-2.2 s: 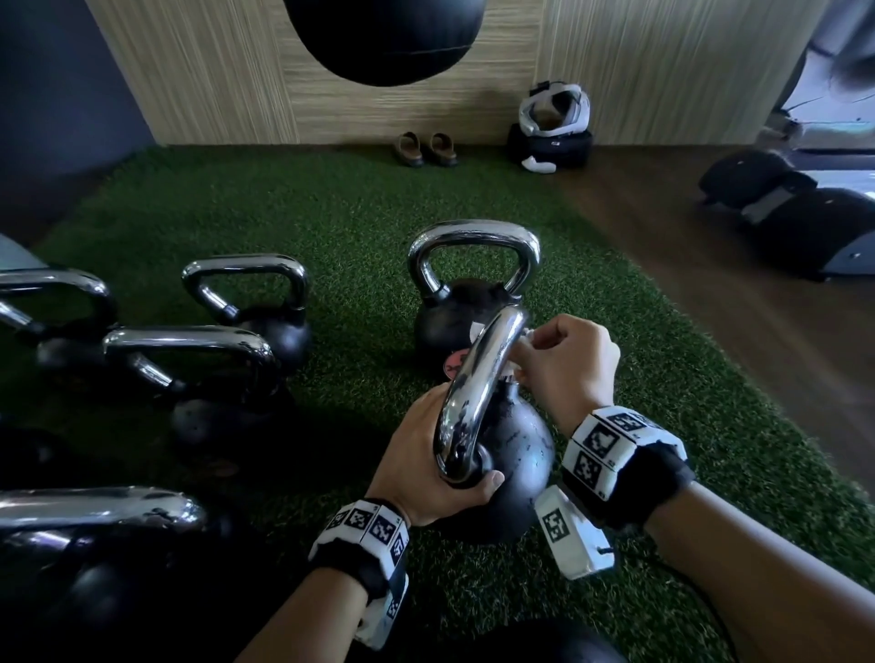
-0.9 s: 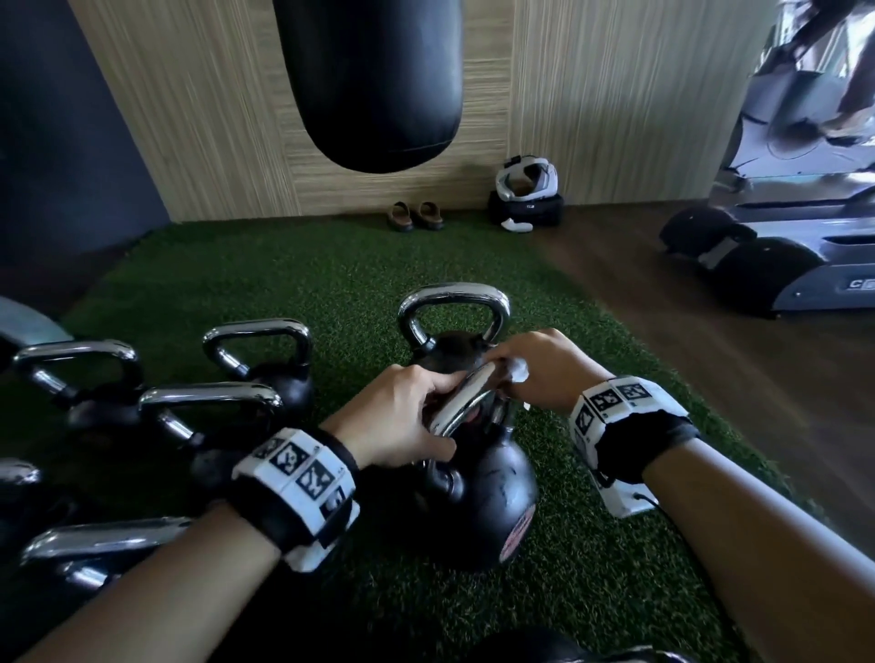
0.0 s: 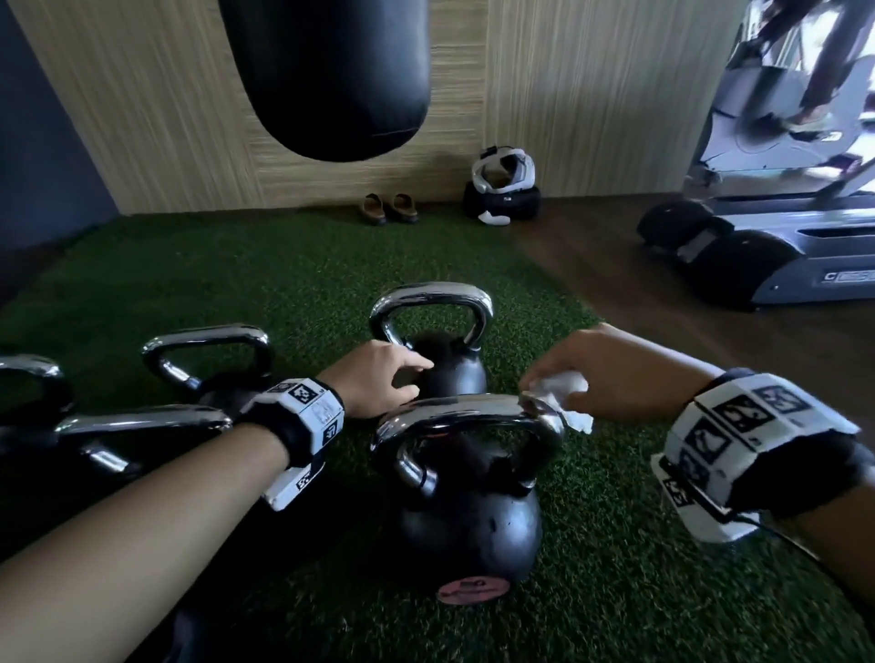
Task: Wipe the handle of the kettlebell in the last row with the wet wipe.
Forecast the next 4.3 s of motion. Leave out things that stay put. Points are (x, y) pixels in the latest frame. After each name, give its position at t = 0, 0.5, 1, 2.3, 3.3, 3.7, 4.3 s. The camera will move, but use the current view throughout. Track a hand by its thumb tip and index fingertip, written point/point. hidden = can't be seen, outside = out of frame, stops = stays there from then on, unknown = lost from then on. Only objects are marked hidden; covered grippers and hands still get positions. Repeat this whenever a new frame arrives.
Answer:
white wet wipe: (561, 395) (482, 309) (453, 275) (491, 305) (468, 317) (440, 280) (450, 290)
left hand: (416, 390)/(429, 365) (465, 390)/(447, 342) (466, 388)/(448, 341) (466, 387)/(449, 340) (430, 297)/(444, 303) (436, 271)/(453, 275) (436, 294)/(446, 275)
right hand: (551, 391)/(520, 395) (487, 311)/(464, 293) (456, 281)/(434, 257) (497, 300)/(485, 295) (480, 327)/(479, 311) (441, 288)/(442, 278) (457, 362)/(464, 352)

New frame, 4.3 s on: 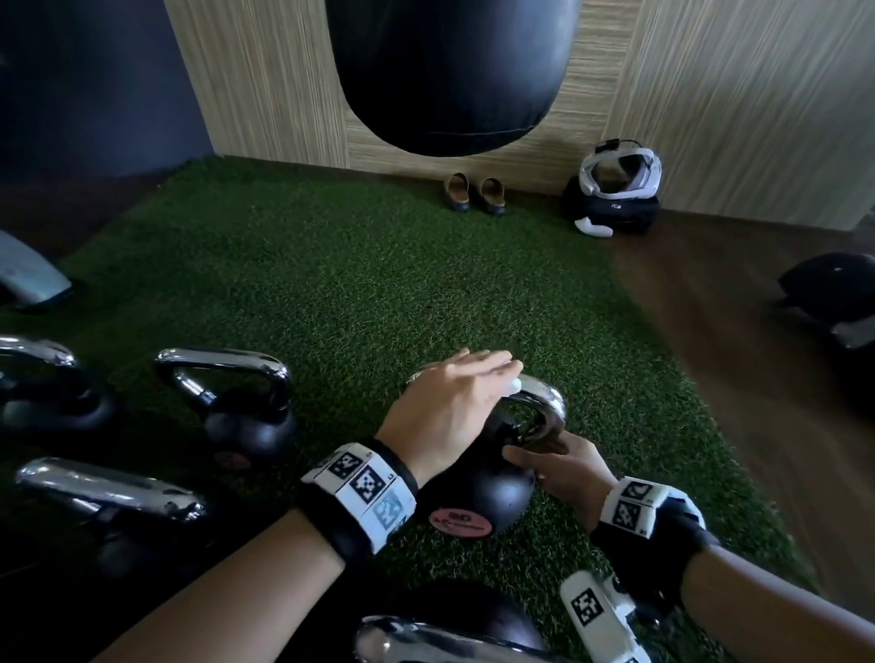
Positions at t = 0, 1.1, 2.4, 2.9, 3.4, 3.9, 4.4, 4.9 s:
white wet wipe: (514, 387) (406, 418) (469, 379) (479, 343) (479, 385) (471, 482) (459, 464) (462, 385)
left hand: (494, 388)/(513, 364) (421, 421)/(421, 423) (473, 376)/(469, 363) (472, 348)/(469, 330) (469, 400)/(464, 387) (467, 484)/(462, 467) (451, 467)/(438, 465) (442, 389)/(410, 348)
right hand: (502, 461)/(515, 441) (496, 457)/(510, 430) (488, 449)/(486, 418) (478, 449)/(488, 417) (487, 452)/(486, 422) (474, 452)/(486, 414) (472, 452)/(479, 421) (459, 374)/(463, 353)

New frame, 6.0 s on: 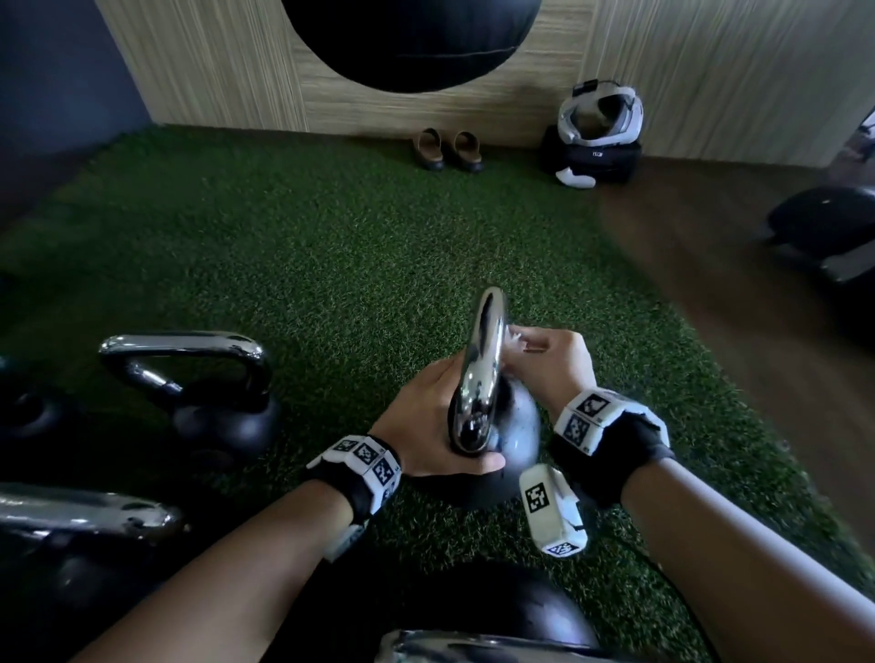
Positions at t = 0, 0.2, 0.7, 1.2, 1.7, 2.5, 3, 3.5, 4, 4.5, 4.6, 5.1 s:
white wet wipe: (513, 342) (503, 366) (507, 343) (507, 313) (506, 385) (498, 426) (496, 438) (496, 371) (497, 349) (454, 325) (453, 326) (508, 321)
left hand: (506, 462)/(489, 366) (502, 460)/(491, 367) (500, 455)/(485, 365) (498, 458)/(481, 365) (495, 457)/(476, 357) (498, 456)/(490, 359) (499, 455)/(492, 358) (498, 448)/(492, 361) (495, 453)/(494, 348) (492, 461)/(482, 352) (488, 461)/(481, 358) (478, 476)/(486, 375)
right hand: (496, 345)/(506, 330) (503, 342)/(504, 347) (502, 310)/(498, 300) (518, 311)/(502, 290) (498, 365)/(499, 350) (492, 412)/(485, 392) (479, 421)/(466, 421) (484, 391)/(466, 366) (480, 369)/(496, 348) (498, 324)/(496, 322) (498, 326)/(496, 325) (518, 305)/(513, 294)

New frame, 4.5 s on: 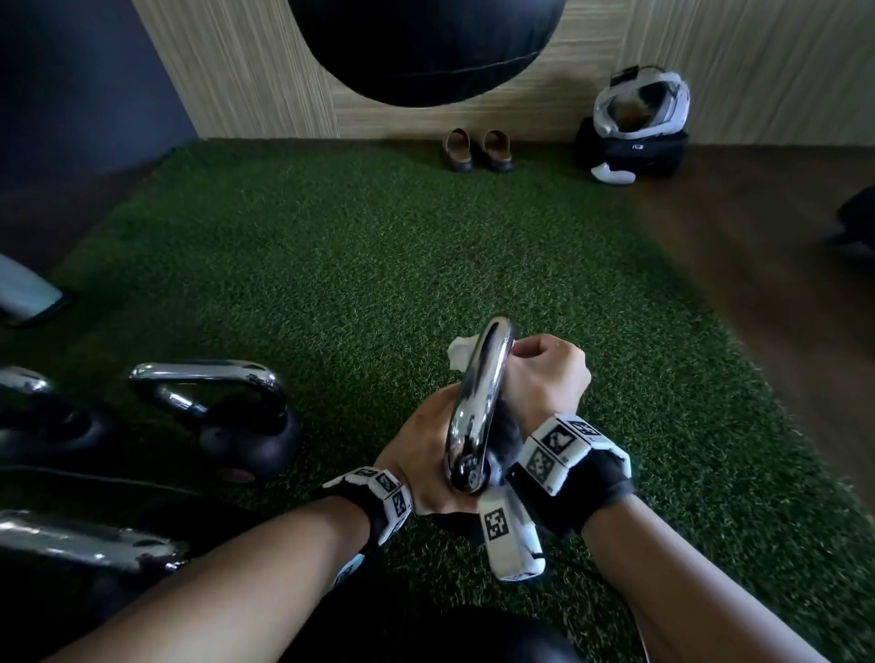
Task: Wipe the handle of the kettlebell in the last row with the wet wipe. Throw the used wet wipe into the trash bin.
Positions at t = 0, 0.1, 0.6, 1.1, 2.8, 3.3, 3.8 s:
white wet wipe: (463, 353) (464, 352) (519, 351) (513, 337) hidden hidden hidden
left hand: (500, 498)/(489, 385) (497, 497)/(489, 391) (484, 514)/(497, 405) (505, 469)/(471, 413) unknown
right hand: (510, 352)/(507, 351) (510, 353)/(508, 353) (529, 334)/(524, 322) (511, 355)/(486, 332) unknown

